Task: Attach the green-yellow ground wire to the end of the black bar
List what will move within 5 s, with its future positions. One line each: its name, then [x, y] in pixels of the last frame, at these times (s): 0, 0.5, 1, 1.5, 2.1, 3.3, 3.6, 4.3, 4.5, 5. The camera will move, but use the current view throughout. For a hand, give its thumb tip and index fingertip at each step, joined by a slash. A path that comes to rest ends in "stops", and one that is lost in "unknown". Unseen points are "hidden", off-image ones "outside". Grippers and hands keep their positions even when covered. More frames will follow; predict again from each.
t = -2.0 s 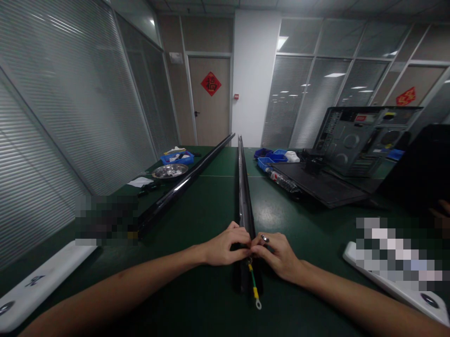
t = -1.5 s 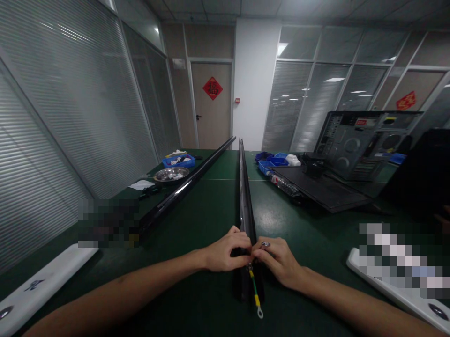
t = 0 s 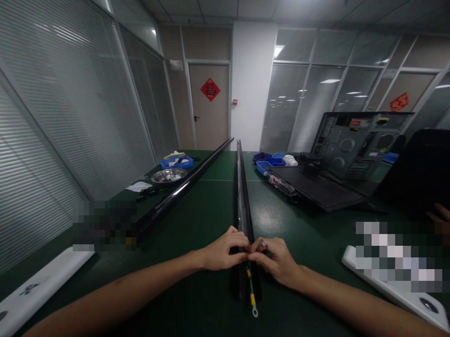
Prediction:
right hand: [249, 256]/[252, 261] [255, 250]/[253, 255] [255, 248]/[255, 260] [256, 247]/[254, 259] [255, 251]/[254, 257] [254, 256]/[255, 259] [253, 256]/[255, 259] [252, 252]/[254, 259] stops

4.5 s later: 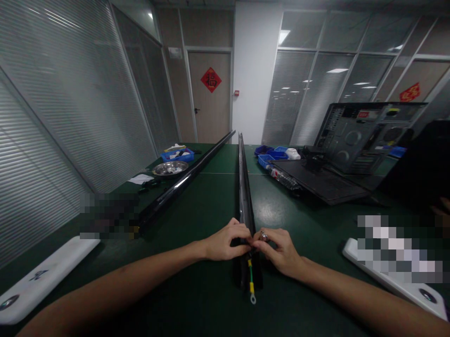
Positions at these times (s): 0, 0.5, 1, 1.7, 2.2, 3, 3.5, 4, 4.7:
right hand: [255, 242]/[256, 250] [254, 241]/[256, 250] [255, 240]/[255, 250] [258, 238]/[254, 251] [258, 238]/[253, 249] [260, 232]/[255, 244] [254, 240]/[256, 248] [254, 239]/[255, 249] [258, 239]/[256, 249]

